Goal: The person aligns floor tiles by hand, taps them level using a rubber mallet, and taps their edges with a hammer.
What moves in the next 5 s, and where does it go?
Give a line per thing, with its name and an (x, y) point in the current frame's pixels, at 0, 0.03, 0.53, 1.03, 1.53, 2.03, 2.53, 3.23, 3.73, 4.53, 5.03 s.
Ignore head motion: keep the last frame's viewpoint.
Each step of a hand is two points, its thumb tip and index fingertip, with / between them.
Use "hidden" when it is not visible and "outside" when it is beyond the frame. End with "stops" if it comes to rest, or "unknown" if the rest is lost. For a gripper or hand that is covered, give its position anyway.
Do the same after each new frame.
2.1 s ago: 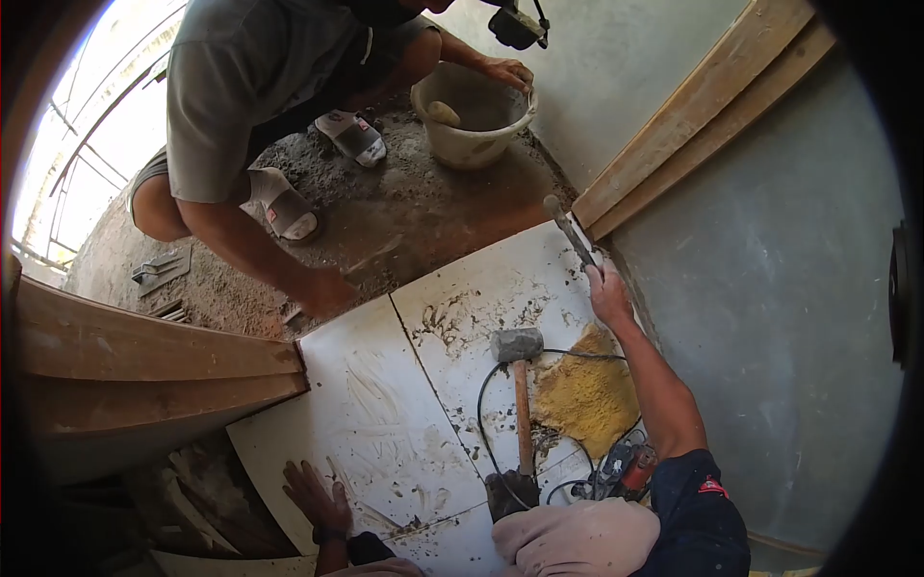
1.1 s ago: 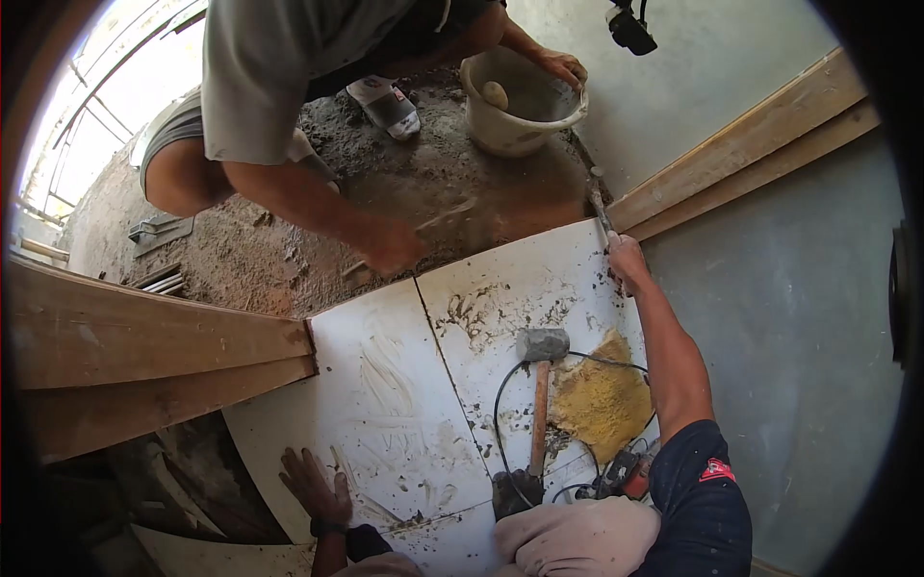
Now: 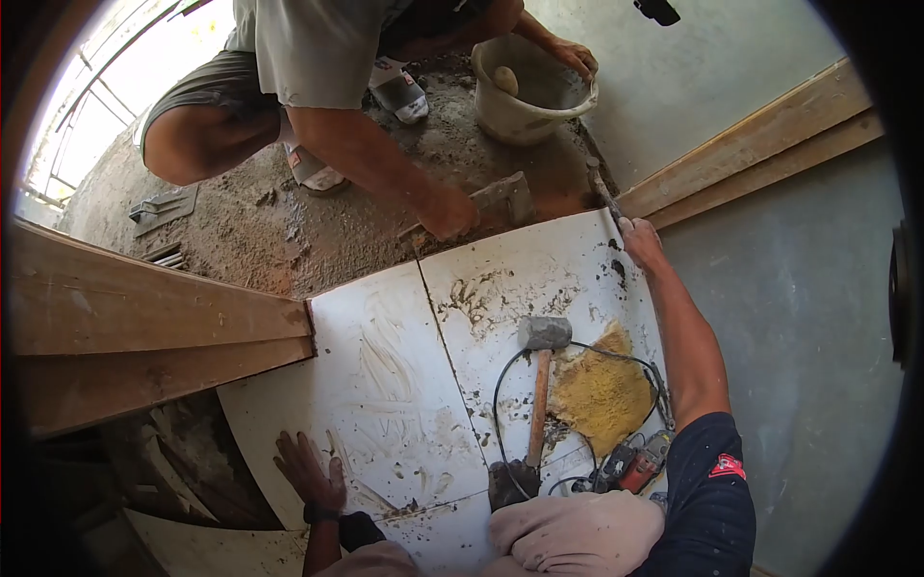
metal claw hammer: (608, 201) (607, 198) (612, 201) (610, 203) (607, 202) (600, 200) (593, 203) (586, 212) (585, 207) (573, 214) (572, 218)
right hand: (621, 218)/(624, 231) (620, 218)/(624, 231) (624, 218)/(630, 233) (617, 216)/(623, 231) (619, 214)/(625, 233) (615, 218)/(622, 234) (606, 222)/(614, 239) (601, 229)/(611, 246) (596, 226)/(604, 243) (584, 235)/(588, 255) (584, 238)/(590, 254)

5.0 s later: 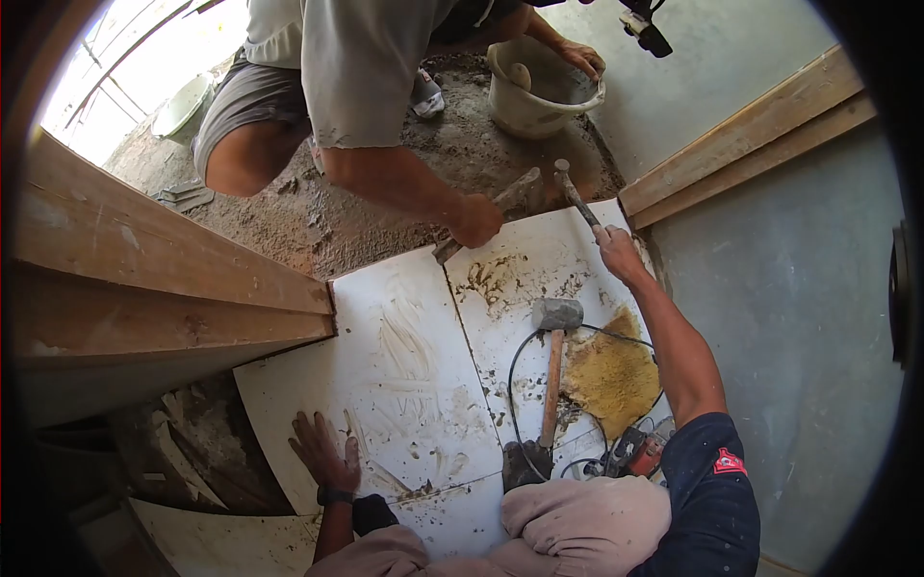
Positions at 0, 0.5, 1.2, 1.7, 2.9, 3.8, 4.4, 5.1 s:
metal claw hammer: (582, 206) (575, 205) (569, 207) (560, 220) (556, 216) (556, 219) (617, 239) (648, 329)
right hand: (593, 225)/(599, 241) (588, 223)/(593, 240) (583, 230)/(588, 249) (569, 238)/(569, 257) (568, 234)/(567, 257) (570, 235)/(571, 257) (624, 264)/(618, 281) (650, 353)/(659, 352)

